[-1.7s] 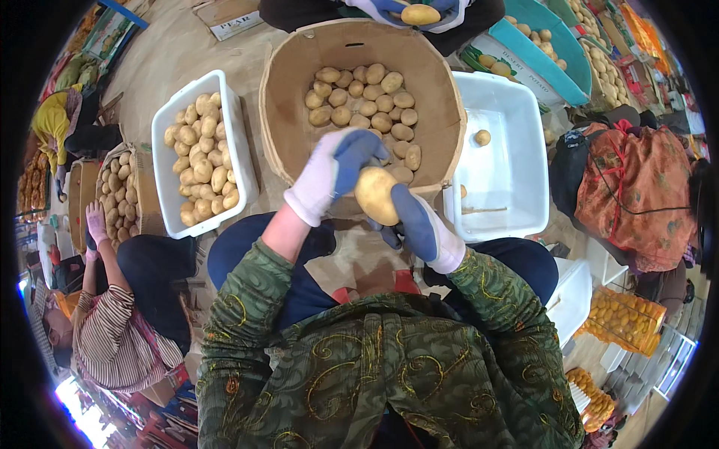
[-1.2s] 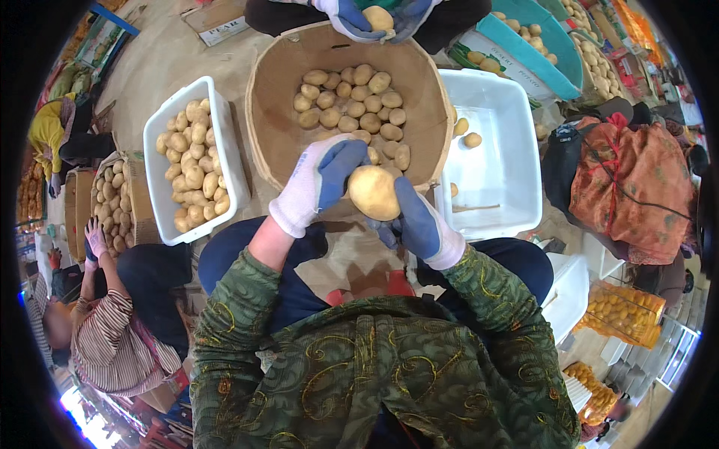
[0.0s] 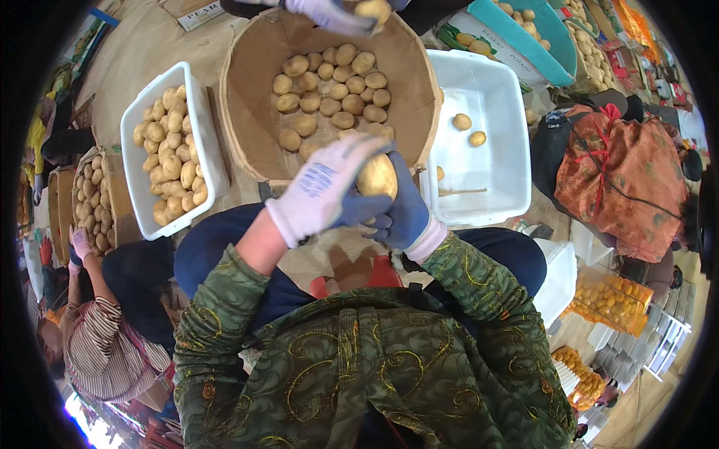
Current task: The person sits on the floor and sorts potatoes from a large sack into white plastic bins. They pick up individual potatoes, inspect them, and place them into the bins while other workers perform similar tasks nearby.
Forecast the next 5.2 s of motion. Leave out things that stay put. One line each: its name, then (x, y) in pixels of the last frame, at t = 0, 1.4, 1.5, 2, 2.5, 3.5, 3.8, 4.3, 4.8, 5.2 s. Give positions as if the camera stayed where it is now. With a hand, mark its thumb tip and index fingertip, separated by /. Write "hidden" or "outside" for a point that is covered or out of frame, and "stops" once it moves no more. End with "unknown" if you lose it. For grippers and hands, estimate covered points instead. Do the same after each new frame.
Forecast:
yellow potato: (377, 178) (424, 162) (477, 99) hidden hidden hidden hidden hidden hidden hidden
yellow potato: hidden hidden hidden hidden hidden (353, 138) (361, 157) (373, 145) (462, 184) hidden
left hand: (387, 199)/(387, 146) (330, 149)/(335, 142) (338, 157)/(342, 148) (234, 112)/(253, 106) (238, 125)/(256, 124) (366, 155)/(360, 109) (359, 134)/(366, 114) (382, 141)/(371, 114) (270, 102)/(284, 113) (261, 128)/(268, 125)
right hand: (394, 151)/(350, 178) (444, 145)/(419, 145) (493, 92)/(469, 86) (337, 86)/(324, 94) (310, 170)/(302, 161) (383, 100)/(329, 109) (385, 116)/(338, 123) (393, 124)/(356, 127) (464, 159)/(464, 160) (351, 129)/(346, 120)

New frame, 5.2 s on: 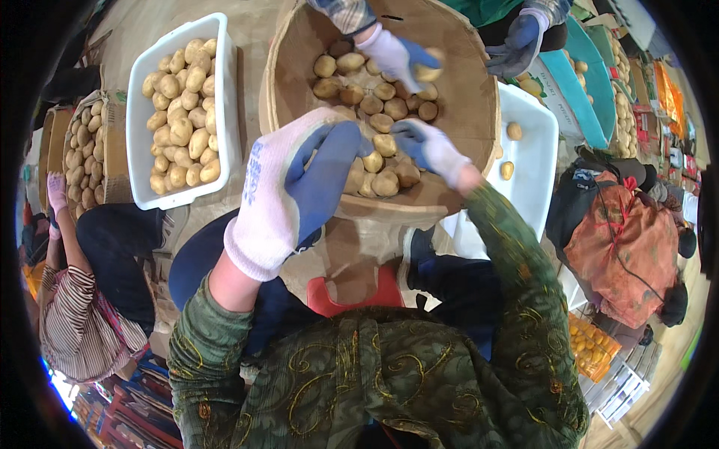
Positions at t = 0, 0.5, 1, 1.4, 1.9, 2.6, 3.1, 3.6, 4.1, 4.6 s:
yellow potato: (384, 145) (389, 144) (397, 142) (446, 196) (438, 200) (575, 119) hidden hidden hidden hidden
yellow potato: (373, 162) (373, 162) (373, 162) (373, 162) (373, 162) (373, 162) (373, 162) (390, 150) (418, 132) (468, 187)
left hand: (349, 145)/(358, 144) (345, 177)/(352, 165) (371, 150)/(374, 126) (448, 213)/(451, 155) (427, 170)/(424, 160) (427, 174)/(431, 167) (380, 135)/(394, 130) (364, 156)/(374, 140) (396, 157)/(406, 116) (472, 223)/(491, 159)
right hand: (400, 141)/(396, 128) (392, 165)/(375, 146) (396, 132)/(385, 128) (456, 183)/(426, 162) (418, 216)/(415, 191) (584, 136)/(557, 112) (390, 126)/(383, 118) (365, 169)/(360, 152) (437, 115)/(404, 117) (501, 171)/(449, 155)

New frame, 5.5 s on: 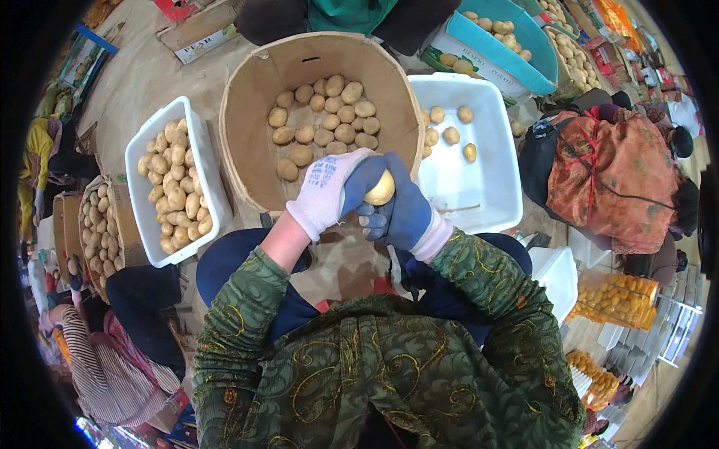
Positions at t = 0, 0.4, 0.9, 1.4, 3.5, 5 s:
yellow potato: (379, 187) (442, 171) hidden hidden hidden hidden
left hand: (368, 183)/(373, 155) (303, 132)/(316, 134) (290, 157)/(303, 156) (302, 176)/(305, 169) (348, 162)/(350, 149) (267, 164)/(280, 157)
right hand: (392, 150)/(361, 188) (446, 158)/(439, 177) (354, 178)/(347, 169) (340, 204)/(332, 192) (389, 154)/(346, 190) (330, 196)/(322, 186)

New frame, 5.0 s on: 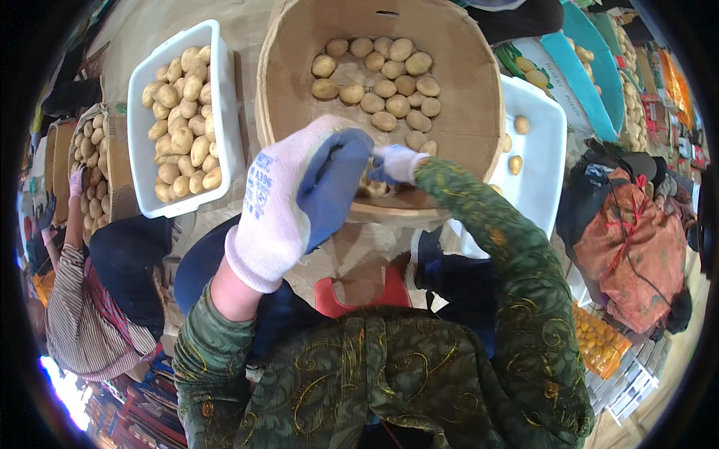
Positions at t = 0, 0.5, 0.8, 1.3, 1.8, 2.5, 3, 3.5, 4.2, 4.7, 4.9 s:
yellow potato: hidden hidden (385, 148) (442, 203) (443, 195) (508, 201) hidden hidden hidden hidden hidden
yellow potato: hidden hidden hidden hidden hidden hidden hidden hidden (409, 163) (418, 185) (426, 174)
left hand: (344, 155)/(362, 146) (343, 158)/(357, 147) (352, 141)/(355, 126) (434, 206)/(427, 170) (456, 213)/(448, 163) (382, 131)/(395, 137) (362, 153)/(379, 154) (364, 184)/(375, 173) (402, 169)/(407, 139) (422, 190)/(429, 156) (429, 176)/(440, 143)
right hand: (370, 176)/(361, 160) (365, 185)/(357, 169) (397, 151)/(387, 133) (468, 178)/(421, 198) (468, 171)/(417, 187) (518, 185)/(520, 196) (383, 154)/(380, 143) (356, 179)/(347, 158) (435, 147)/(409, 149) (473, 179)/(421, 190) (478, 171)/(430, 187)

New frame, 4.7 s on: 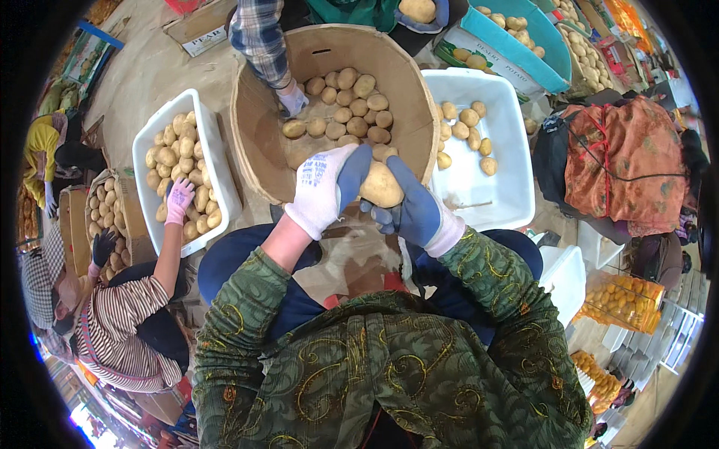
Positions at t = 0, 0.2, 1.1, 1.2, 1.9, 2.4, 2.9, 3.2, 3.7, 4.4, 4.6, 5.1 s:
yellow potato: (380, 184) (383, 172) (379, 187) (379, 188) (467, 162) hidden hidden hidden hidden hidden hidden hidden
yellow potato: hidden hidden hidden hidden hidden hidden hidden (335, 149) (389, 171) (388, 170) (393, 166) (399, 167)
left hand: (359, 175)/(360, 148) (358, 161)/(361, 134) (373, 179)/(365, 161) (367, 180)/(364, 162) (284, 146)/(294, 138) (279, 158)/(289, 147) (274, 141)/(286, 134) (307, 143)/(305, 119) (361, 148)/(363, 138) (359, 160)/(365, 143) (369, 163)/(370, 147) (343, 142)/(350, 149)
right hand: (398, 153)/(362, 176) (405, 147)/(365, 170) (397, 153)/(359, 178) (392, 158)/(358, 181) (489, 130)/(485, 125) (343, 198)/(330, 193) (327, 188)/(328, 184) (346, 137)/(330, 152) (402, 147)/(367, 167) (402, 138)/(360, 174) (408, 140)/(366, 167) (416, 138)/(379, 169)

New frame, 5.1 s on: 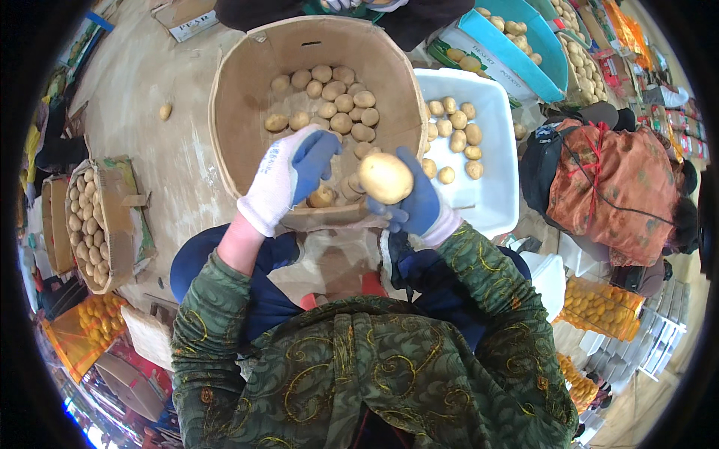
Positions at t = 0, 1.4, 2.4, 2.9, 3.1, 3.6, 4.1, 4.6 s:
yellow potato: (385, 177) hidden (465, 205) (465, 205) (465, 205) (465, 205) (465, 205) hidden
yellow potato: hidden (325, 185) (352, 167) (347, 175) (358, 166) (361, 182) (449, 168) hidden
left hand: (327, 147)/(334, 154) (251, 154)/(261, 146) (363, 181)/(354, 141) (330, 139)/(333, 140) (318, 126)/(327, 123) (355, 178)/(354, 148) (247, 130)/(267, 130) (234, 146)/(252, 141)
right hand: (405, 145)/(363, 175) (326, 200)/(320, 180) (339, 197)/(347, 144) (337, 202)/(345, 143) (378, 156)/(348, 152) (379, 147)/(341, 167) (452, 138)/(449, 130) (308, 203)/(294, 195)

